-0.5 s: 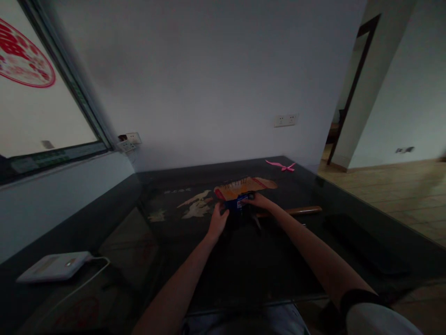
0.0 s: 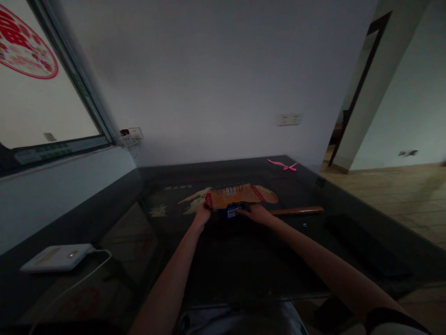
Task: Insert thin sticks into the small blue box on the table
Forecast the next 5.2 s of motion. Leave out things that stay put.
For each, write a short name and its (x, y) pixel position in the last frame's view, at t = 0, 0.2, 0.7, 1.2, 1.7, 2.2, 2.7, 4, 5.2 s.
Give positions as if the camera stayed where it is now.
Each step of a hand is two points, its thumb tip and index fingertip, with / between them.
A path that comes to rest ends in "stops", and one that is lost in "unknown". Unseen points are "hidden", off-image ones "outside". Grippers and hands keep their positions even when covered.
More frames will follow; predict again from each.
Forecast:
small blue box with brown cardboard top: (233, 204) (233, 208) (237, 216) stops
right hand: (238, 210)/(237, 204) (242, 220)/(241, 212) (257, 254)/(247, 236) (254, 196)/(247, 191) (246, 198)/(244, 199) (244, 192)/(243, 196) (234, 201)/(233, 208) (180, 231)/(178, 227) (183, 216)/(181, 213)

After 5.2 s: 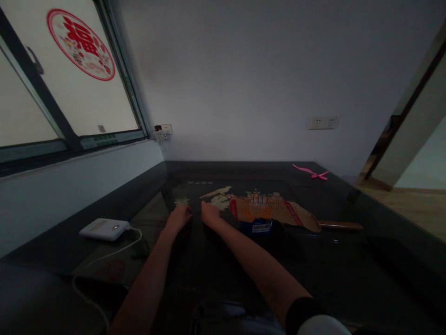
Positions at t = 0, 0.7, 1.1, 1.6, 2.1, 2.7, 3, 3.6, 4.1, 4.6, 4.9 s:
left hand: (190, 216)/(191, 212) (198, 207)/(201, 207) (247, 202)/(248, 198) (257, 203)/(258, 202) (257, 201)/(257, 201) (255, 200)/(257, 201) (255, 199)/(257, 200) (255, 195)/(255, 198) (227, 195)/(226, 195) (190, 212)/(195, 212) (191, 213)/(195, 214)
right hand: (205, 211)/(203, 207) (227, 265)/(218, 266) (276, 202)/(271, 196) (262, 201)/(259, 202) (262, 198)/(261, 199) (259, 193)/(259, 197) (257, 195)/(257, 200) (256, 200)/(256, 204) (257, 197)/(257, 201) stops

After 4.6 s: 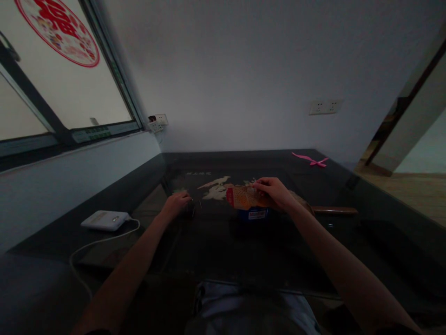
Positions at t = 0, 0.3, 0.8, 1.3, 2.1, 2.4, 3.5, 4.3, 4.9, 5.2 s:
right hand: (253, 185)/(254, 188) (253, 185)/(254, 189) (252, 185)/(253, 188) (253, 186)/(253, 188) (253, 186)/(253, 188) (252, 186)/(253, 188) (253, 186)/(254, 189) (253, 186)/(253, 188) (242, 186)/(242, 189) (201, 197)/(200, 196)

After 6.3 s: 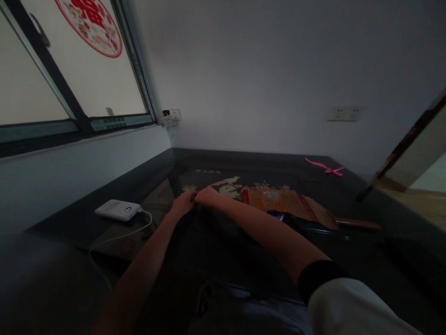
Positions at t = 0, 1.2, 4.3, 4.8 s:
small blue box with brown cardboard top: (275, 207) (275, 207) hidden (203, 180)
hammer with wooden handle: (341, 221) (341, 221) (240, 197) (229, 189)
right hand: (199, 200)/(199, 202) (203, 205)/(202, 205) (243, 209)/(244, 206) (230, 198)/(231, 196)

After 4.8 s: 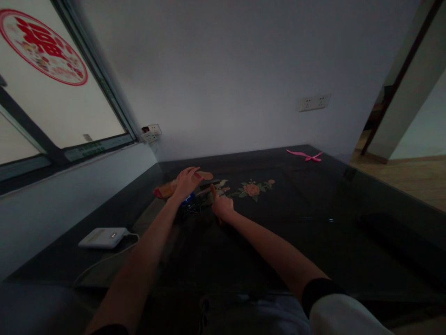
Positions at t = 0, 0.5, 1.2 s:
left hand: (202, 179)/(200, 170) (254, 194)/(260, 189) (241, 194)/(246, 190)
right hand: (215, 204)/(217, 202) (207, 203)/(210, 192) (232, 216)/(228, 214)

